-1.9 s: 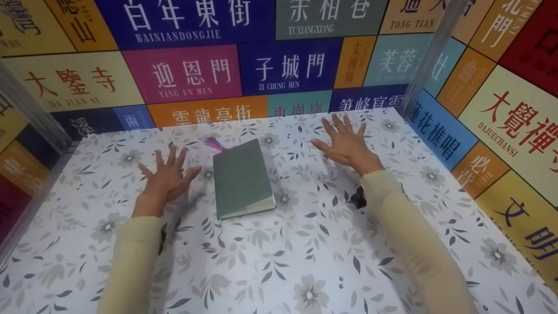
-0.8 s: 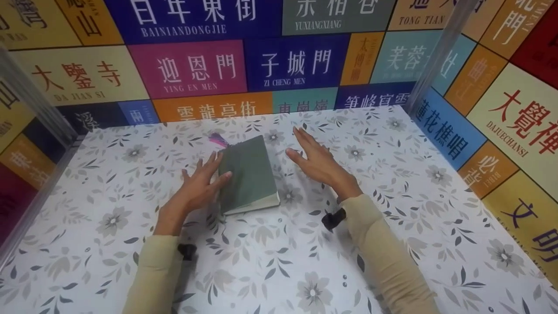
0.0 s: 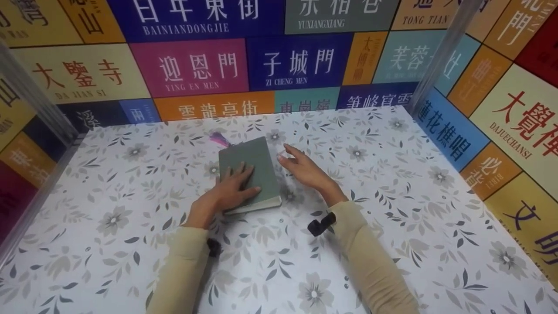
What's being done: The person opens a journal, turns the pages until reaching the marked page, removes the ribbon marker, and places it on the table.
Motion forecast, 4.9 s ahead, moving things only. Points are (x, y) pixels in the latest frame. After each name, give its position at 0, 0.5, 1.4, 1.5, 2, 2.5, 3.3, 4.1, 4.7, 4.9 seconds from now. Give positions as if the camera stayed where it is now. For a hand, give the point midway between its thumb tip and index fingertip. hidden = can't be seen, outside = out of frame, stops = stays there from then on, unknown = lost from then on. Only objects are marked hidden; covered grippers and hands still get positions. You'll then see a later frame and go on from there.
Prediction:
green journal: (249, 174) (249, 177) (249, 177) (250, 178) (250, 176) (248, 174) (244, 176) (243, 177) (234, 176) (230, 177)
left hand: (262, 172) (264, 177) (264, 179) (264, 179) (262, 174) (259, 168) (250, 155) (241, 145) (221, 150) (211, 155)
right hand: (287, 146) (281, 158) (277, 167) (278, 166) (275, 161) (274, 159) (259, 157) (252, 171) (251, 181) (251, 186)

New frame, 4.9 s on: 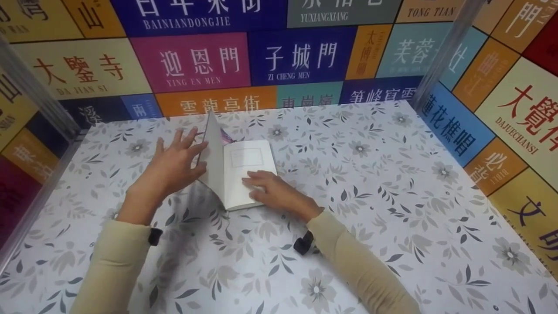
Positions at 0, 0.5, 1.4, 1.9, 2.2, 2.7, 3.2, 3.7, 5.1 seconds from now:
left hand: (213, 151) (204, 169) (225, 176) (238, 175) stops
right hand: (253, 181) (253, 187) (255, 189) (262, 192) (263, 193) (264, 190) (264, 191) (265, 188) (279, 154)

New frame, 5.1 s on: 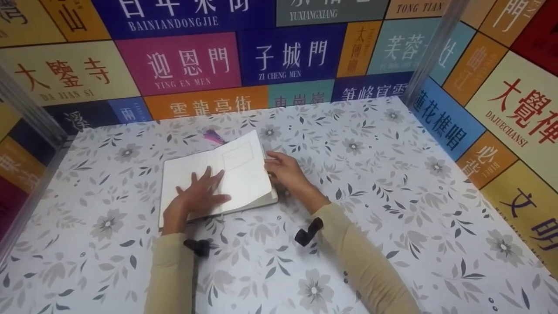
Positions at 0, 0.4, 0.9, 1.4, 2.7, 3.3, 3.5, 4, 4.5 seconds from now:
left hand: (232, 178) (231, 179) (223, 183) (212, 154) (197, 172) (205, 174) (212, 175) (218, 177) (220, 179)
right hand: (272, 155) (264, 158) (254, 155) (238, 164) (230, 192) (240, 193) (242, 194) (249, 196) (253, 195)

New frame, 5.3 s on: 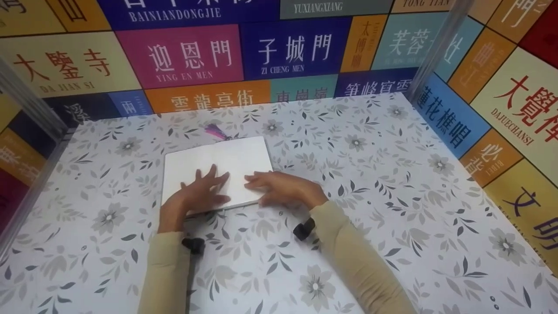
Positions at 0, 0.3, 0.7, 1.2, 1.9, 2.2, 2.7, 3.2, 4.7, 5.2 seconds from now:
right hand: (258, 190) (259, 188) (261, 188) (263, 188) (263, 189) (262, 188) (263, 186) (262, 187) (264, 162) (275, 148)

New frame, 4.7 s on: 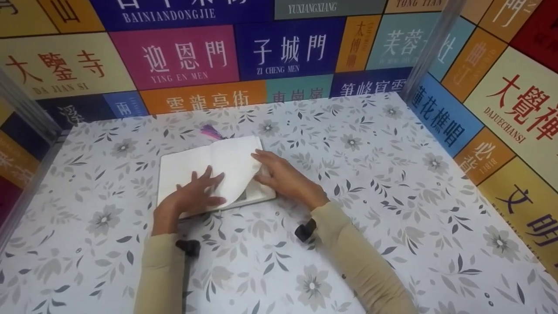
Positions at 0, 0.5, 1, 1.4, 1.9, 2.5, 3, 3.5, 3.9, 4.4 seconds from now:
right hand: (260, 162) (271, 148) (254, 176) (257, 187) (257, 184) (260, 158) (267, 153) (260, 153) (255, 151) (236, 163)

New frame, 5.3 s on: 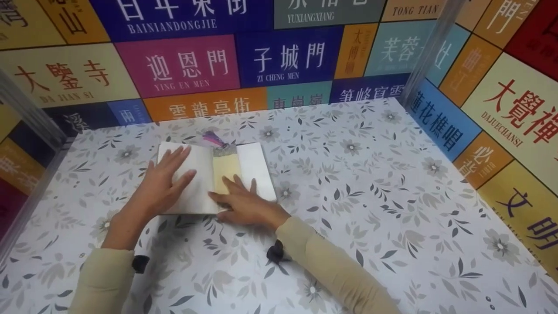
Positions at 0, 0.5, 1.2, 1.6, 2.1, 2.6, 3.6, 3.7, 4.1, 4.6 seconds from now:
yellow bookmark with dark tassel: (228, 174) (228, 174) (223, 178) (226, 179) (228, 185) (251, 159) (292, 155) (293, 159) (297, 171) (294, 174)
left hand: (199, 155) (207, 177) (214, 182) (218, 183) stops
right hand: (218, 200) (220, 202) (235, 177) (240, 181) (244, 189) (267, 158) (306, 144) (307, 150) (312, 165) (311, 166)

